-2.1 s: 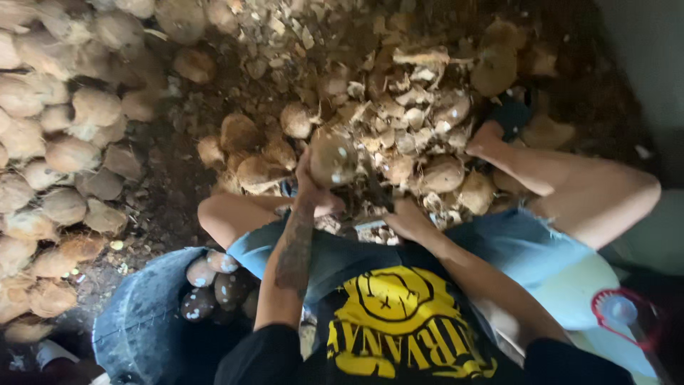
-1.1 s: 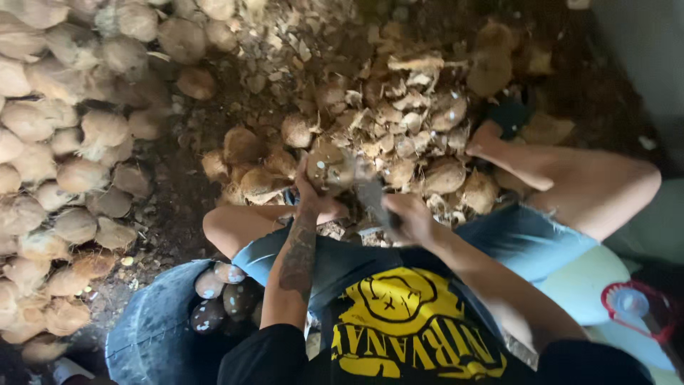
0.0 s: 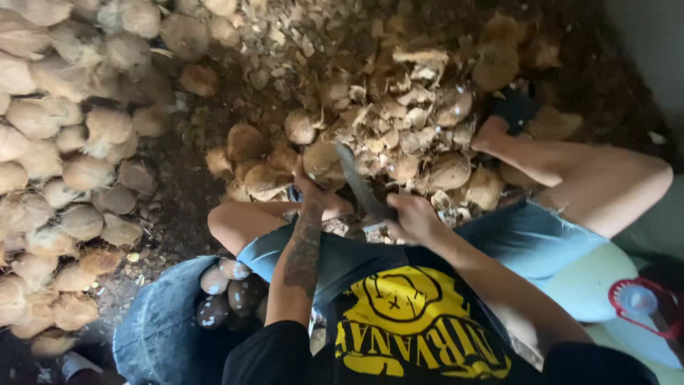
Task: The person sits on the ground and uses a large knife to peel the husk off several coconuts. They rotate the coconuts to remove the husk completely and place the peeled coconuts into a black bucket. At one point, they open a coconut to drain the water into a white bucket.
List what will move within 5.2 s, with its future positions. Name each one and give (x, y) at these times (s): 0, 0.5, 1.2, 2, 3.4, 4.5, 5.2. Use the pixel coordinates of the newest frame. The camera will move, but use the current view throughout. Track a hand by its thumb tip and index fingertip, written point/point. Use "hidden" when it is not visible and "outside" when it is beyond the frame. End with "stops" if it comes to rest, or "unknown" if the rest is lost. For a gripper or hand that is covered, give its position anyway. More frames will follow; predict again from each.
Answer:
brown coconut with white spots: (324, 161) (331, 166) (333, 170) (340, 165) (334, 169) stops
large curved knife: (360, 187) (389, 207) (387, 195) (377, 169) (368, 184) (389, 182) (374, 190)
left hand: (297, 156)/(319, 157) (302, 159)/(322, 157) (303, 155)/(327, 152) (314, 156)/(335, 154) (313, 161)/(329, 157) (310, 155)/(326, 151) (315, 159)/(331, 154)
right hand: (380, 211)/(399, 235) (380, 229)/(391, 230) (397, 225)/(413, 234) (394, 224)/(398, 229) (387, 211)/(401, 230) (390, 270)/(394, 265) (390, 225)/(397, 237)

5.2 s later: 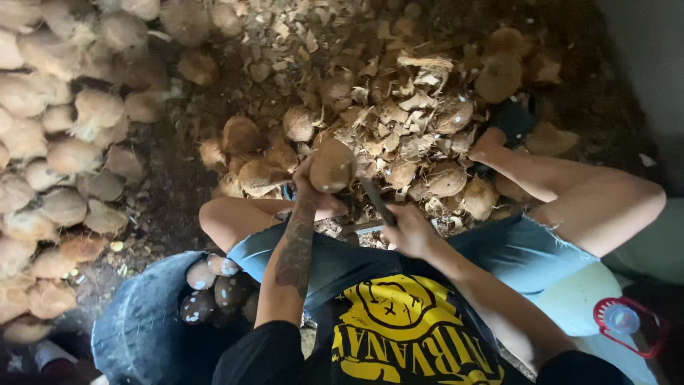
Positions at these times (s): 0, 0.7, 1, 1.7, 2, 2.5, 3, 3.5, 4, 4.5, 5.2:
brown coconut with white spots: (331, 166) (327, 168) (328, 164) (320, 164) (325, 161) (325, 169) (316, 155) (312, 143) (331, 158) (331, 158) (327, 150)
large curved knife: (372, 194) (382, 185) (434, 253) (369, 195) (408, 208) (392, 174) (355, 177) (427, 176) (371, 195) (375, 194) (397, 177)
left hand: (313, 158)/(329, 153) (303, 152)/(314, 161) (302, 149)/(318, 157) (294, 153)/(312, 155) (297, 147)/(319, 145) (299, 152)/(318, 147) (293, 156)/(317, 151) (275, 143)/(302, 129) (302, 146)/(323, 143) (303, 146)/(323, 145) (294, 148)/(320, 144)
right hand: (385, 230)/(391, 243) (392, 230)/(390, 235) (386, 241)/(387, 242) (375, 226)/(394, 238) (388, 233)/(386, 236) (386, 225)/(389, 216) (369, 231)/(382, 238) (383, 259)/(389, 257) (375, 224)/(390, 235) (383, 228)/(383, 226) (388, 219)/(387, 223)

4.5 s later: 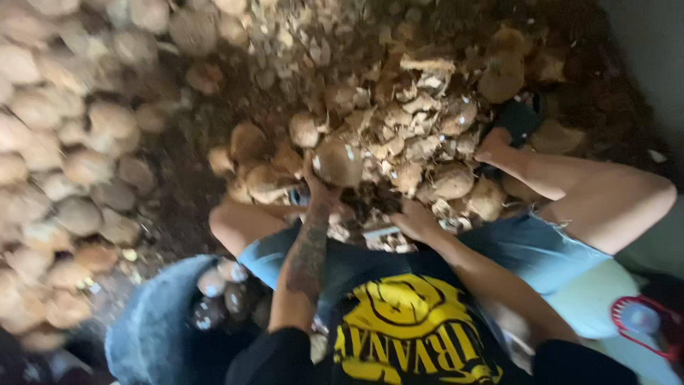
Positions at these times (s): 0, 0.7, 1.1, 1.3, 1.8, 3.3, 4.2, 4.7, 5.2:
brown coconut with white spots: (337, 163) (332, 155) (330, 175) (344, 177) (339, 178) (335, 166) (327, 157) (336, 153) (343, 160)
large curved knife: (382, 197) (403, 178) (390, 180) (405, 204) (381, 187) (393, 169) (360, 184) (359, 200) (384, 224)
right hand: (392, 230)/(391, 228) (395, 220)/(395, 224) (398, 225)/(404, 233) (400, 238)/(398, 226) (390, 247)/(394, 219) (396, 218)/(412, 214) (383, 228)/(392, 231) (383, 219)/(388, 208) (393, 232)/(402, 222)

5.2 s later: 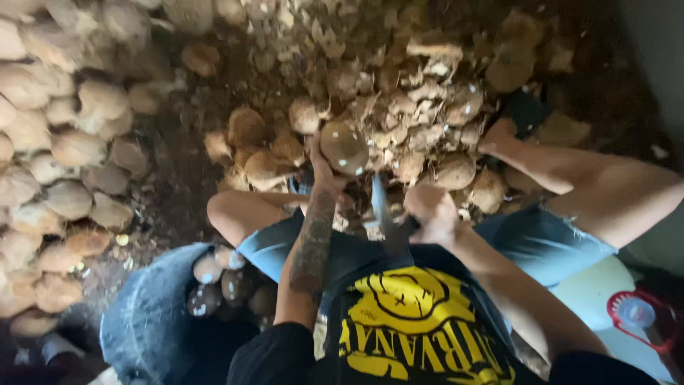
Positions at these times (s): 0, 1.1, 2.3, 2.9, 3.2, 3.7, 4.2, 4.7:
large curved knife: (386, 214) (408, 160) (363, 210) (361, 167) (357, 205) (374, 173) (372, 180) (367, 188)
left hand: (317, 129)/(335, 136) (303, 146)/(327, 136) (310, 138)/(334, 137) (313, 138)/(339, 136) (316, 139)/(335, 139) (312, 132)/(337, 131) (307, 143)/(332, 141) (316, 137)/(334, 141)
right hand: (395, 222)/(404, 212) (416, 212)/(420, 202) (381, 231)/(382, 210) (386, 214)/(386, 205) (389, 222)/(383, 210) (391, 221)/(390, 210) (396, 216)/(393, 207) (396, 214)/(391, 202)

